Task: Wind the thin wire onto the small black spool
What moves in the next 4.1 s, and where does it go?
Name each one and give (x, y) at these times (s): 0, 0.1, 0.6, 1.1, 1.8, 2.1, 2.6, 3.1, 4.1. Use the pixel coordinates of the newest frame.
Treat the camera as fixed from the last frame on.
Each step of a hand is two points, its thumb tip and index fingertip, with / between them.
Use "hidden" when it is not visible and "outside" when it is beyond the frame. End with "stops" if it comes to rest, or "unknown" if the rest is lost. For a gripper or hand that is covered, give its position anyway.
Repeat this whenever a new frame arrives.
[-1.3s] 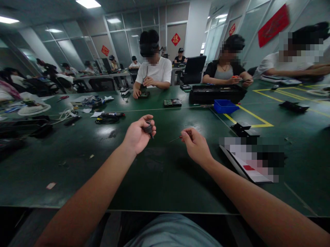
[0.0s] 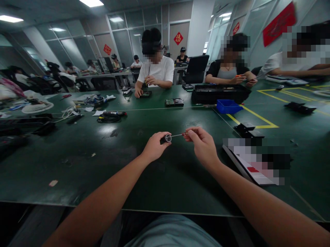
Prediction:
right hand: (188, 130)/(185, 131) (191, 129)/(187, 131) (189, 130)/(186, 132) (183, 131)/(190, 142) (184, 132)/(180, 138) (186, 133)/(181, 133) (190, 126)/(186, 129) (193, 127)/(189, 130) (187, 132)/(185, 133)

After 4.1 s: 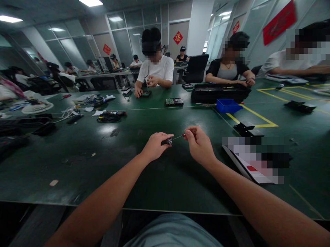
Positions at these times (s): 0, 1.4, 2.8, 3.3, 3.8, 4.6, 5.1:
small black cylindrical spool with metal end: (167, 141) (171, 142) hidden hidden (42, 139) (166, 132) (171, 143)
thin metal wire tool with red grip: (181, 137) (182, 136) (180, 139) (180, 139) (180, 140) (181, 141) (182, 143)
left hand: (170, 145)/(174, 135) (175, 146)/(173, 144) unknown

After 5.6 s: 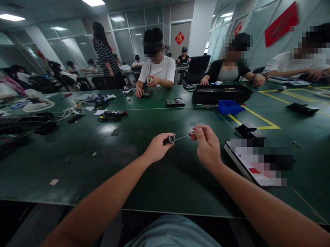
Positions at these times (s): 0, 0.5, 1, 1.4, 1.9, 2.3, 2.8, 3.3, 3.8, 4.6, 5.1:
right hand: (197, 128)/(193, 129) (194, 128)/(190, 129) (193, 128)/(190, 130) (187, 132)/(188, 136) (189, 132)/(184, 132) (189, 131)/(186, 131) (195, 125)/(192, 130) (193, 127)/(190, 130) (186, 129)/(188, 138) (188, 132)/(185, 133) (192, 126)/(190, 133)

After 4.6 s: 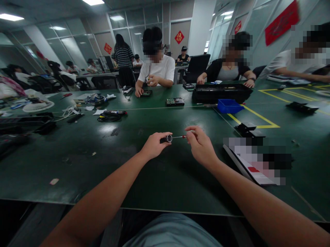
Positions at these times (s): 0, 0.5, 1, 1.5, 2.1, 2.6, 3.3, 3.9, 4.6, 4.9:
right hand: (187, 132)/(184, 132) (191, 126)/(189, 132) (189, 127)/(187, 131) (189, 126)/(188, 131) (188, 127)/(187, 133) (185, 132)/(183, 135) (189, 128)/(188, 129) (191, 126)/(190, 130) (185, 129)/(186, 135) (184, 133)/(183, 134)

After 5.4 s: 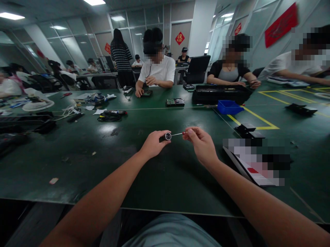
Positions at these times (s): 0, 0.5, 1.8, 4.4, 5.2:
small black cylindrical spool with metal end: (166, 137) (166, 139) (168, 141) hidden (145, 125)
left hand: (170, 141)/(172, 133) (169, 142)/(171, 136) (174, 144)/(172, 144) unknown
right hand: (189, 129)/(186, 130) (193, 126)/(190, 130) (198, 125)/(193, 127) (189, 128)/(186, 133) (189, 129)/(186, 134)

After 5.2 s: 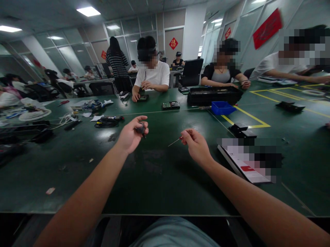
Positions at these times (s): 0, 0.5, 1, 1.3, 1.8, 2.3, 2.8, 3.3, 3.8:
small black cylindrical spool with metal end: (140, 130) (165, 144) (160, 141) stops
thin metal wire tool with red grip: (177, 141) (178, 153) (175, 137) (174, 138) (175, 138) (174, 139) (175, 141) (174, 141) (175, 137)
left hand: (142, 126)/(146, 119) (168, 149)/(170, 142) (162, 145)/(165, 137) (163, 145)/(165, 137) (163, 146)/(166, 137) (164, 146)/(166, 138) (164, 147)/(167, 139) (164, 147)/(167, 139) (165, 144)/(167, 135)
right hand: (183, 131)/(181, 136) (177, 136)/(180, 143) (183, 131)/(180, 131) (180, 133)/(177, 133) (181, 132)/(179, 134) (180, 133)/(180, 139) (178, 138)/(177, 138) (181, 135)/(176, 139) (185, 130)/(181, 134)

